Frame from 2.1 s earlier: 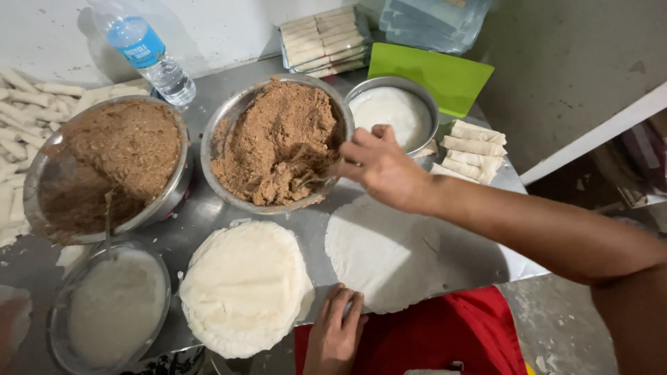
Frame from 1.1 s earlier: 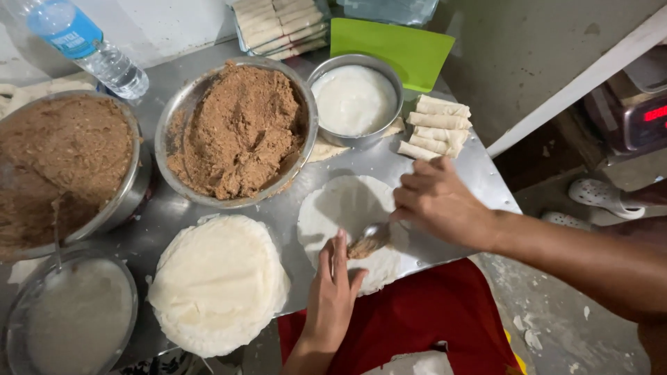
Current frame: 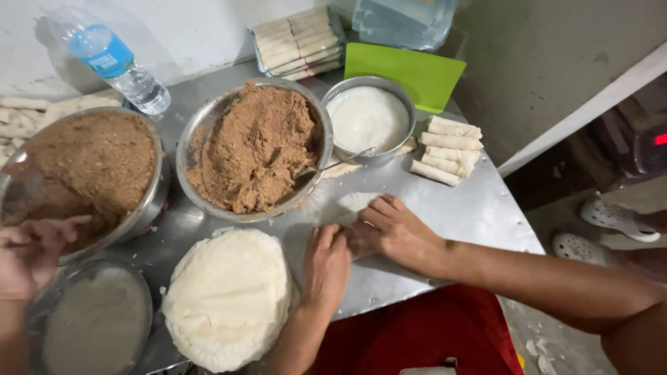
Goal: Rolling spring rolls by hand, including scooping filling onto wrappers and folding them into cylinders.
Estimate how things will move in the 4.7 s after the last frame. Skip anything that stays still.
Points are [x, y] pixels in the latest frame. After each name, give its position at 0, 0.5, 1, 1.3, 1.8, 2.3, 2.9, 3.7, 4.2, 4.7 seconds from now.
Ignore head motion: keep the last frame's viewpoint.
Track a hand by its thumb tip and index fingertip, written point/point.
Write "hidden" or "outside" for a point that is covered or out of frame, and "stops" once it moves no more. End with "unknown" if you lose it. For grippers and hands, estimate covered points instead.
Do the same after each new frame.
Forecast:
spring roll wrapper: [360, 227] [360, 235] [360, 224] [378, 251] [383, 248] [370, 249] [370, 250] [364, 244] [362, 244] [350, 225]
left hand: [350, 244]/[350, 236] [349, 274]/[347, 264] [336, 259]/[343, 247] [360, 297]/[359, 280] [374, 293]/[379, 275] [373, 287]/[379, 276] [370, 291]/[378, 279] [360, 264]/[359, 253] [355, 259]/[353, 240] [337, 248]/[341, 216]
right hand: [355, 242]/[358, 235] [390, 257]/[383, 249] [404, 220]/[395, 215] [430, 263]/[409, 248] [437, 273]/[422, 252] [405, 281]/[393, 273] [404, 283]/[393, 274] [380, 253]/[373, 247] [372, 247]/[364, 231] [359, 246]/[349, 204]

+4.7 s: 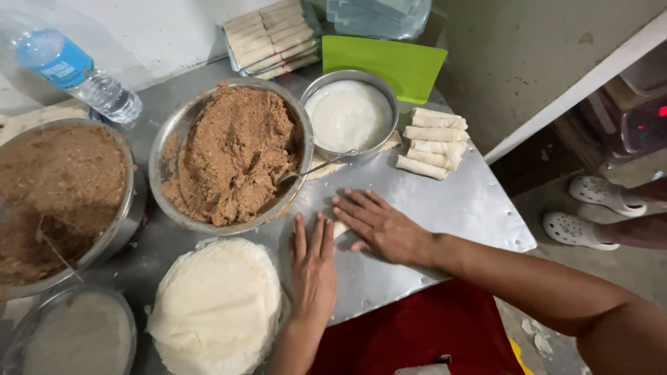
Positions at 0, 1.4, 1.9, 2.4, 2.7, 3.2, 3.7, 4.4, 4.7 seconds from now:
metal spoon: [307, 172] [307, 172] [307, 172] [307, 172] [307, 172] [307, 172] [307, 172] [291, 168] [276, 163]
spring roll wrapper: [340, 228] [434, 188] stops
spring roll wrapper: hidden [224, 305] [331, 281] [348, 233] [352, 247] [346, 248] [342, 245] [344, 256] [344, 256]
left hand: [327, 253]/[330, 220] [193, 303]/[189, 302] [315, 287]/[305, 257] [337, 292]/[343, 280] [370, 325]/[365, 305] [366, 319]/[362, 299] [364, 319]/[362, 300] [249, 280]/[233, 263] [249, 281]/[233, 265]
right hand: [349, 251]/[336, 209] [366, 256]/[363, 241] [345, 275]/[343, 271] [406, 240]/[386, 237] [359, 187]/[343, 138] [364, 247]/[338, 213] [337, 267]/[319, 218] [313, 153]/[311, 162] [306, 153]/[292, 158]

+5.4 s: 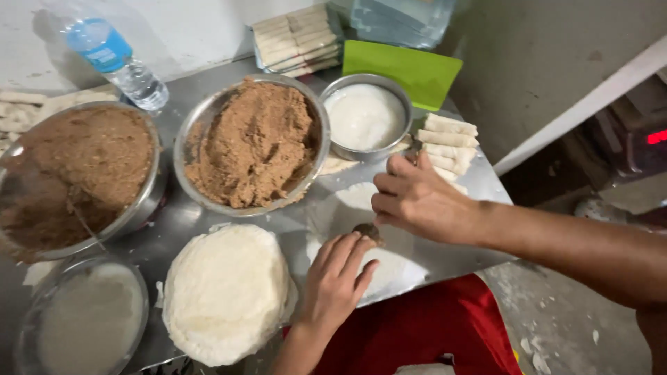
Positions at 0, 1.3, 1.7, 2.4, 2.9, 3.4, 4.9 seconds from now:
metal spoon: [373, 228] [314, 153] [320, 161] stops
spring roll wrapper: [365, 240] [365, 224] [359, 214] [357, 219] [358, 216] [374, 237] [376, 231]
left hand: [373, 259]/[370, 240] [339, 251]/[348, 237] [348, 225]/[349, 216] [360, 261]/[360, 245] [334, 265]/[342, 240] [352, 276]/[355, 259] [367, 251]/[367, 242]
right hand: [368, 212]/[388, 205] [334, 158]/[335, 157] [357, 220]/[358, 212] [376, 244]/[371, 240] [399, 234]/[385, 221] [418, 242]/[405, 232] [394, 243]/[389, 234]

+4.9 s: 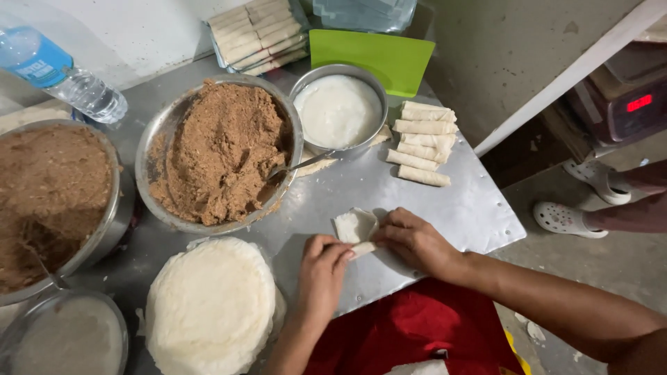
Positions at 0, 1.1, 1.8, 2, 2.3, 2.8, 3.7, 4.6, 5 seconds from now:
spring roll wrapper: [357, 234] [350, 219] [348, 213] [357, 236] [424, 159] [423, 166] stops
spring roll wrapper: hidden hidden hidden hidden hidden [237, 291] [366, 227] [365, 257] [354, 261]
left hand: [351, 256]/[350, 246] [343, 252]/[351, 228] [348, 228]/[344, 209] [353, 245]/[349, 228] [302, 282]/[280, 259] [252, 313]/[252, 305] [328, 257]/[324, 247] [341, 271]/[343, 269] [312, 263]/[306, 262]
right hand: [377, 245]/[372, 236] [374, 248]/[358, 222] [353, 217]/[354, 202] [372, 229]/[367, 220] [423, 164]/[424, 152] [361, 256]/[354, 223] [348, 269]/[351, 237] [354, 249]/[343, 223] [347, 261]/[336, 258]

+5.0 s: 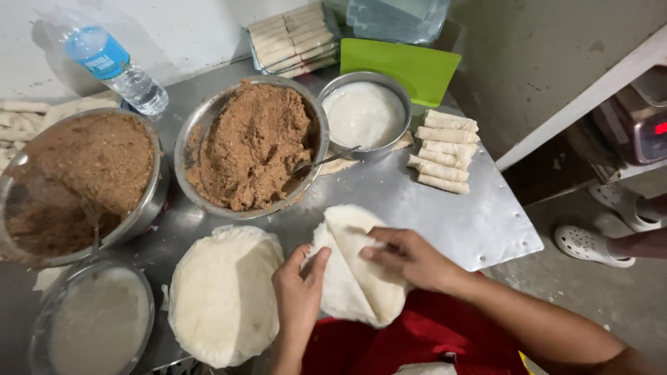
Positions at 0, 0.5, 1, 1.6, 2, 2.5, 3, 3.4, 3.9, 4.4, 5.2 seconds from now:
spring roll wrapper: [370, 255] [394, 245] [383, 217] [382, 225] [382, 224] [379, 230] [382, 237] [373, 244] [369, 266] [369, 268] [368, 283]
spring roll wrapper: [336, 281] [316, 288] [227, 295] stops
left hand: [330, 254]/[324, 253] [264, 276]/[266, 277] [275, 292]/[277, 279] [352, 264]/[352, 259] [345, 267]/[344, 263] [345, 263]/[347, 259] [340, 266]/[342, 264] [334, 254]/[334, 249] [345, 257]/[335, 243] [339, 262]/[341, 261] [327, 259]/[330, 262]
right hand: [364, 253]/[353, 250] [417, 193]/[407, 204] [390, 240]/[374, 229] [363, 265]/[366, 257] [371, 256]/[368, 254] [361, 266]/[353, 261] [367, 250]/[363, 244] [383, 242]/[376, 235] [362, 252]/[351, 246] [365, 245]/[364, 237] [368, 242]/[368, 239]

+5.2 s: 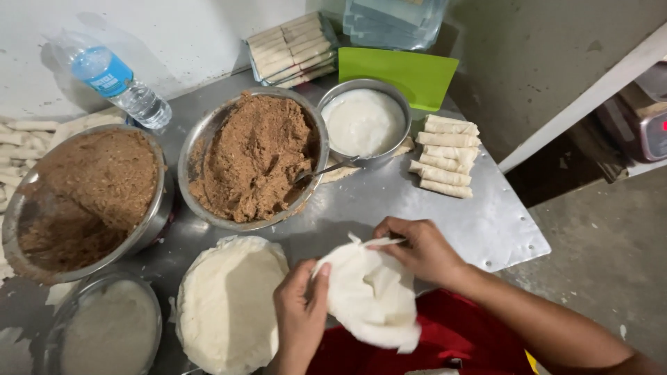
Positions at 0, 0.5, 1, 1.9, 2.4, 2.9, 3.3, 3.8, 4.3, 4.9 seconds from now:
metal spoon: [317, 173] [317, 173] [317, 173] [317, 173] [317, 173] [317, 173] [317, 173] [317, 173] [308, 160] [296, 179]
spring roll wrapper: [370, 292] [363, 281] [369, 285] [443, 189] [396, 279] [359, 238] [352, 242] [355, 236] [351, 242] [351, 242]
left hand: [328, 269]/[332, 271] [338, 264]/[336, 255] [340, 265]/[333, 260] [199, 303]/[184, 303] [359, 265]/[359, 267] [362, 286]/[357, 270] [357, 310]/[350, 293] [290, 295]/[282, 286] [247, 275]/[236, 265] [247, 276]/[239, 266]
right hand: [369, 250]/[369, 246] [371, 256]/[368, 246] [377, 248]/[366, 243] [432, 165]/[418, 171] [401, 245]/[414, 247] [374, 139]/[361, 137] [327, 233]/[331, 231] [331, 271]/[321, 258] [331, 147]/[322, 141] [311, 164]/[309, 165]

